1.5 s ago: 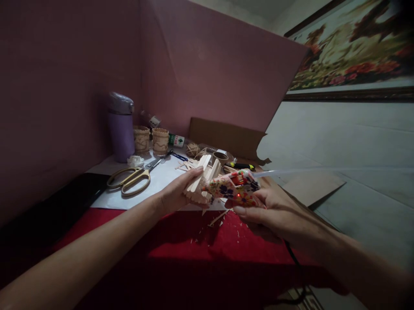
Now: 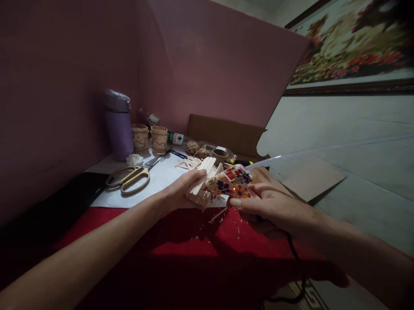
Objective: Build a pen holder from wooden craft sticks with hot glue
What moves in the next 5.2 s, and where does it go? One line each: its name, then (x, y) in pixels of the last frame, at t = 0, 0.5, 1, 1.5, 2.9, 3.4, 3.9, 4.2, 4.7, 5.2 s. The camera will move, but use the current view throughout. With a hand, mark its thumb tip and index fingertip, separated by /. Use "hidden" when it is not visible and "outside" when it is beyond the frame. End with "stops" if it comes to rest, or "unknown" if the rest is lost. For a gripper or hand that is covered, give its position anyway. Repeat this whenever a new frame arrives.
floral hot glue gun: (233, 183) (234, 181) (236, 180) (237, 179) (242, 176) (243, 173) (247, 171) stops

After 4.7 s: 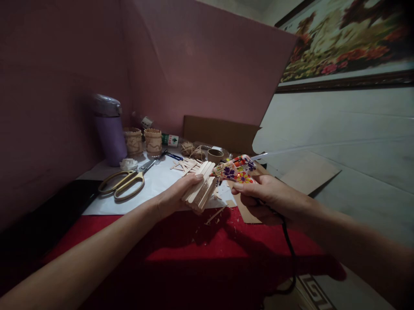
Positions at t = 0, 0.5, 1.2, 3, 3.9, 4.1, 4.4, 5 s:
wooden craft stick pen holder: (201, 187) (201, 187) (201, 186) (176, 163) (177, 164) (179, 166) (187, 172) (191, 177)
floral hot glue gun: (238, 171) (239, 172) (238, 171) (253, 183) stops
wooden craft stick: hidden hidden hidden hidden hidden (212, 157) (201, 161) (198, 174)
left hand: (205, 174)/(213, 186) (205, 174)/(213, 185) (204, 174)/(213, 188) (172, 152)/(182, 151) (175, 154)/(184, 154) (178, 156)/(187, 157) (185, 162)/(197, 163) (191, 165)/(202, 168)
right hand: (227, 187)/(251, 191) (230, 186)/(244, 193) (230, 186)/(248, 193) (253, 186)/(255, 185) (204, 174)/(201, 178) (212, 155)/(215, 136) (203, 145)/(205, 137) (200, 153)/(201, 154)

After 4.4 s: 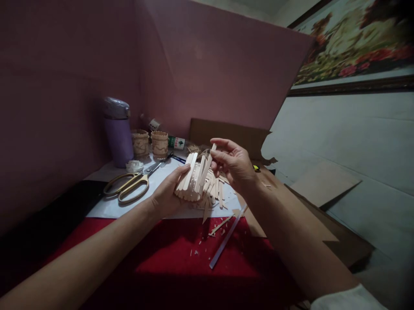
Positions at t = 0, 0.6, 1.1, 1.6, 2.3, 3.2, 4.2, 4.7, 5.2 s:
wooden craft stick pen holder: (193, 177) (196, 183) (199, 183) (199, 184) (185, 168) (186, 170) (194, 179) (199, 181) (203, 184)
wooden craft stick: (207, 166) (204, 180) (207, 181) (205, 183) (191, 168) (192, 169) (205, 179) (210, 182) (212, 186)
left hand: (191, 166)/(203, 168) (197, 170)/(209, 174) (202, 174)/(211, 177) (209, 184)/(208, 176) (189, 160)/(193, 162) (193, 163)/(192, 165) (204, 176)/(198, 162) (208, 181)/(204, 166) (212, 183)/(212, 173)
right hand: (210, 150)/(212, 141) (206, 158)/(208, 159) (206, 159)/(207, 158) (205, 159)/(206, 159) (193, 183)/(191, 170) (190, 188)/(191, 173) (204, 157)/(203, 163) (201, 155)/(207, 159) (205, 160)/(214, 164)

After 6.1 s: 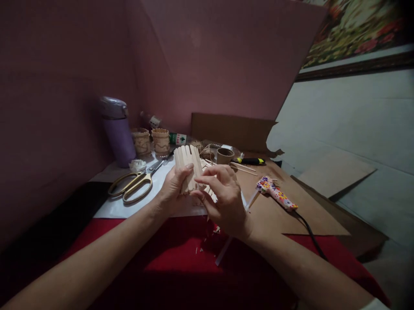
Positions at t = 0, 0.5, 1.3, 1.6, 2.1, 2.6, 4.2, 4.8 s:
wooden craft stick pen holder: (189, 168) (189, 166) (194, 169) (194, 170) (197, 171) (190, 167) (177, 168) (174, 168)
wooden craft stick: (196, 167) (196, 163) (201, 166) (202, 167) (205, 168) (196, 164) hidden hidden
left hand: (196, 165)/(198, 163) (197, 163)/(195, 155) (200, 164)/(201, 156) (201, 167)/(200, 157) (202, 168)/(202, 159) (193, 162)/(197, 161) (169, 149)/(160, 144) (179, 168)/(168, 145)
right hand: (196, 190)/(195, 183) (201, 184)/(196, 169) (209, 179)/(196, 171) (208, 177)/(198, 167) (218, 174)/(201, 166) (216, 184)/(205, 174) (219, 181)/(211, 174) (216, 182)/(209, 176)

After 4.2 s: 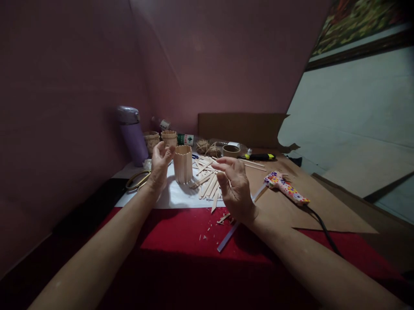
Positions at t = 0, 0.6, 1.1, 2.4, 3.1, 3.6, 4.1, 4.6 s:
wooden craft stick pen holder: (183, 164) (180, 164) (183, 164) (183, 165) (180, 163) (194, 172) stops
left hand: (174, 147)/(168, 143) (184, 164)/(174, 144) (187, 162)/(174, 142) (189, 168)/(183, 149) (182, 153)/(184, 154) (194, 158)/(202, 163) (186, 155)/(201, 160) (187, 157)/(202, 160)
right hand: (218, 173)/(211, 167) (216, 173)/(210, 169) (216, 174)/(210, 169) (215, 174)/(209, 171) (211, 178)/(206, 173) (200, 186)/(198, 170) (206, 185)/(195, 177) (195, 192)/(187, 194)

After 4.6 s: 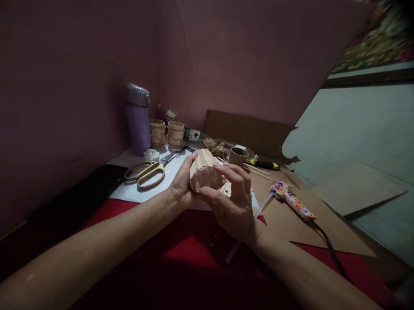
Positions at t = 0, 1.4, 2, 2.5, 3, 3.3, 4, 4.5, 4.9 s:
wooden craft stick pen holder: (205, 171) (201, 169) (197, 166) (199, 167) (196, 164) (202, 161) (206, 164) (215, 173) (213, 173)
left hand: (199, 153)/(215, 158) (195, 152)/(210, 155) (188, 150)/(201, 152) (192, 151)/(202, 150) (191, 146)/(200, 147) (205, 146)/(208, 148) (207, 147)/(215, 150) (214, 155)/(220, 153) (208, 154)/(223, 161)
right hand: (207, 193)/(199, 195) (205, 192)/(197, 191) (211, 185)/(208, 171) (214, 184)/(210, 172) (213, 186)/(211, 172) (223, 185)/(220, 175) (221, 187)/(223, 170) (212, 200)/(229, 142) (226, 192)/(232, 141)

